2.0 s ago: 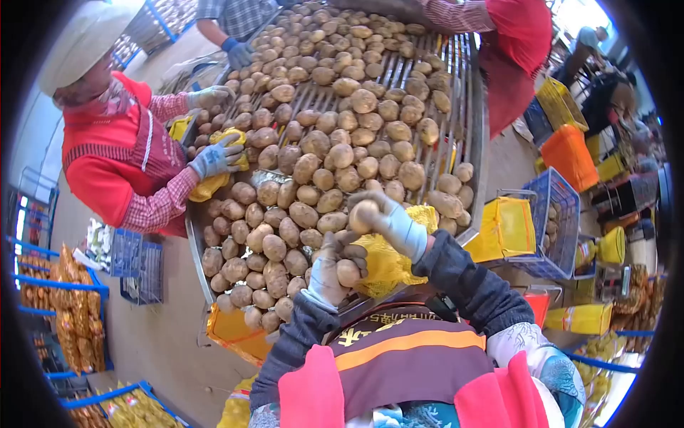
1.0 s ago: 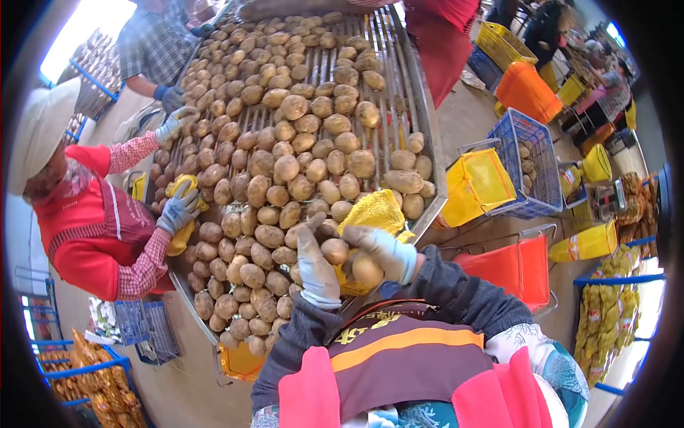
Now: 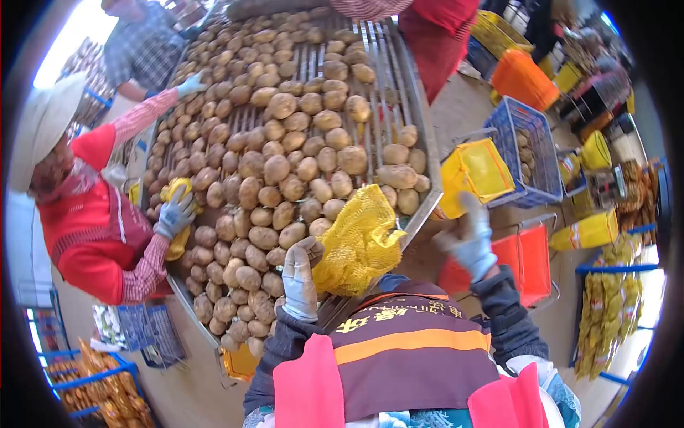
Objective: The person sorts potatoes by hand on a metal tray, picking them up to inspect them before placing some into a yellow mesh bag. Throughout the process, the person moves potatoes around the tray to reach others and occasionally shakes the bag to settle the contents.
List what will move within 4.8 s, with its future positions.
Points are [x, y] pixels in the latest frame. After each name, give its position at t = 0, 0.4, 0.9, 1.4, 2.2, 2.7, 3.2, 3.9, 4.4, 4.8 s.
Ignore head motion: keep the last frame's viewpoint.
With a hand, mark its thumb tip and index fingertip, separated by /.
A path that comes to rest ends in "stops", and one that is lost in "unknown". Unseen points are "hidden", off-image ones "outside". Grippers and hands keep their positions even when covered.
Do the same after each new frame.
yellow mesh bag: [358, 244] [325, 251] [372, 181] [367, 178] [310, 225] [308, 220] [304, 221] stops
left hand: [296, 249]/[313, 242] [273, 303]/[280, 294] [240, 319]/[225, 322] [321, 304]/[303, 285] [215, 329]/[195, 330] [248, 333]/[228, 321] [195, 305]/[180, 300] [232, 316]/[220, 304] [247, 271]/[230, 257] [248, 313]/[230, 301]
right hand: [440, 236]/[457, 201] [332, 271]/[312, 266] [372, 196]/[363, 185] [366, 200]/[359, 184] [319, 246]/[302, 227] [307, 244]/[295, 226] [306, 242]/[291, 226] [302, 240]/[287, 225] [306, 239]/[292, 224] [308, 241]/[292, 223]

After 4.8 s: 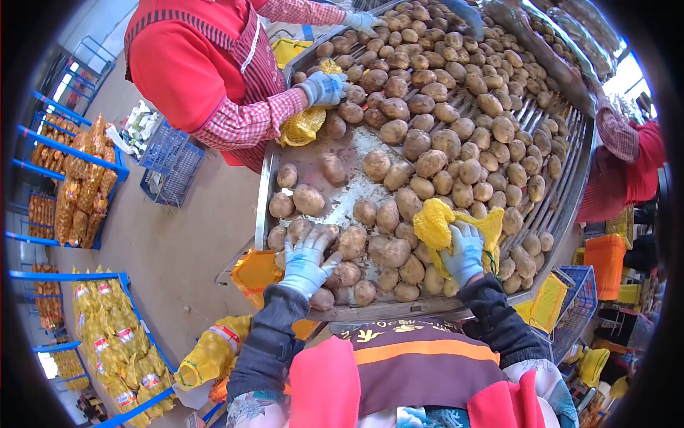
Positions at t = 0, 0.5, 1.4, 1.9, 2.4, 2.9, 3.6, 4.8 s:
left hand: [340, 257]/[329, 230] [327, 235]/[368, 225] unknown
right hand: [445, 249]/[450, 225] [414, 258]/[433, 219] [447, 233]/[451, 233] [448, 238]/[451, 238] unknown

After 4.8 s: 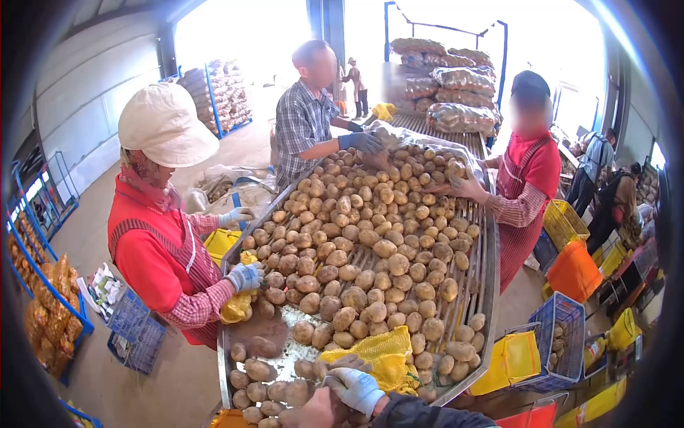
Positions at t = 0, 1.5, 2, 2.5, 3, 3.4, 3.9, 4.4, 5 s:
yellow mesh bag: [379, 358] [379, 358] [379, 358] [379, 358] [379, 358] [379, 358] [379, 358] [399, 363] [375, 355]
left hand: [329, 401]/[325, 386] [305, 382]/[309, 368] [310, 396]/[318, 379] [314, 371]/[320, 363] [323, 369]/[327, 358] [305, 376]/[309, 365] [324, 382]/[319, 370] [276, 349]/[262, 332] [292, 316]/[281, 294]
right hand: [327, 382]/[328, 375] outside/[289, 427] [302, 418]/[295, 402] [328, 381]/[328, 368] [310, 420]/[313, 415] outside [305, 412]/[312, 403] [394, 363]/[388, 344] [290, 306]/[289, 284]

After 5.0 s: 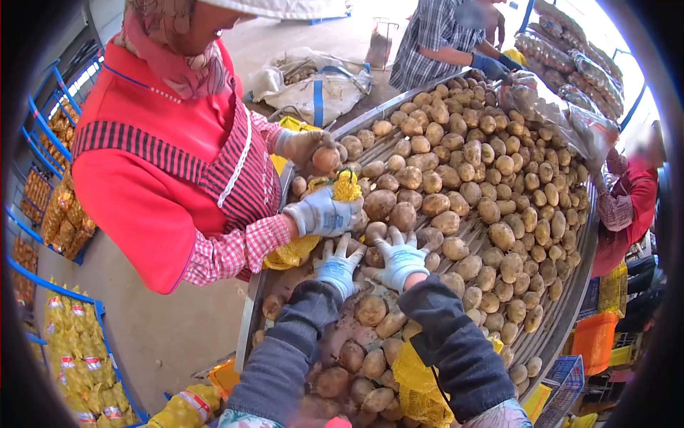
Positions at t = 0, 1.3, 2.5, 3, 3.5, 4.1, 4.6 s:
left hand: [364, 284]/[359, 247] [331, 402]/[327, 377] [344, 407]/[363, 380] outside outside outside outside
right hand: [369, 274]/[377, 240] [331, 335]/[332, 324] [365, 411]/[359, 397] outside/[384, 416] outside outside outside

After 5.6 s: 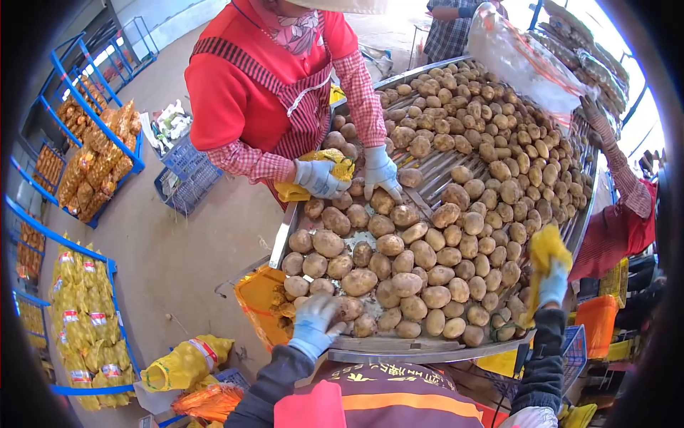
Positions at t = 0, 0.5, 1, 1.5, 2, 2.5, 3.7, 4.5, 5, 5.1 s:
yellow mesh bag: [546, 262] [530, 270] [530, 279] stops
oblong brown potato: [346, 308] [360, 305] [390, 325] [333, 318] [321, 313] [321, 313] hidden hidden hidden hidden
large pale potato: hidden hidden hidden hidden hidden hidden [379, 281] [399, 290] [405, 295] [405, 297]
left hand: [338, 323]/[336, 301] [360, 305]/[362, 290] [368, 309]/[387, 300] [336, 314]/[330, 303] [312, 305]/[286, 291] [311, 292]/[304, 271] [362, 283]/[383, 283] [407, 315]/[392, 273] [409, 319]/[401, 275] [411, 320]/[405, 277]
right hand: [541, 277]/[547, 258] [514, 292]/[532, 269] [414, 342]/[419, 294] [403, 312]/[401, 285] [358, 286]/[358, 263] [337, 253]/[335, 236] [398, 259]/[372, 263] [397, 308]/[408, 263] [409, 280]/[408, 266] [419, 269]/[408, 272]

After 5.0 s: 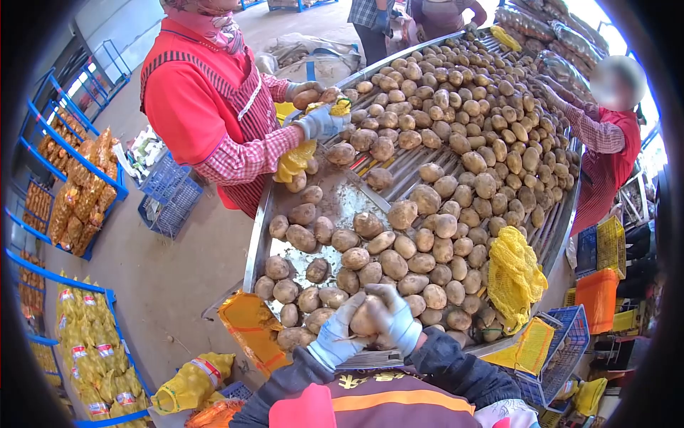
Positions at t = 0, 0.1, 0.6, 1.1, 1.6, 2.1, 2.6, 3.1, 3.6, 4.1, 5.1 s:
yellow mesh bag: [514, 277] [514, 277] [514, 277] [514, 277] [514, 277] [514, 277] [514, 277] [514, 277] [521, 268] [477, 296] [471, 336]
large pale potato: [368, 316] [370, 316] [372, 319] [361, 310] [363, 311] [363, 308] [364, 308] [404, 308] [405, 317] [412, 326] [425, 345]
left hand: [375, 338]/[363, 295] [378, 339]/[368, 297] [381, 339]/[371, 298] [349, 311]/[370, 311] [376, 322]/[359, 298] [360, 312]/[362, 296] [354, 304]/[366, 304] [396, 313]/[388, 284] [391, 291]/[411, 297] [427, 296]/[446, 293] [416, 316]/[443, 333]
right hand: [370, 301]/[369, 286] [381, 288]/[372, 290] [380, 295]/[373, 296] [368, 300]/[359, 289] [361, 304]/[360, 289] [384, 286]/[385, 274] [376, 314]/[380, 287] [425, 301]/[408, 292] [497, 282]/[511, 257] [462, 314]/[467, 295] [486, 334]/[492, 322]

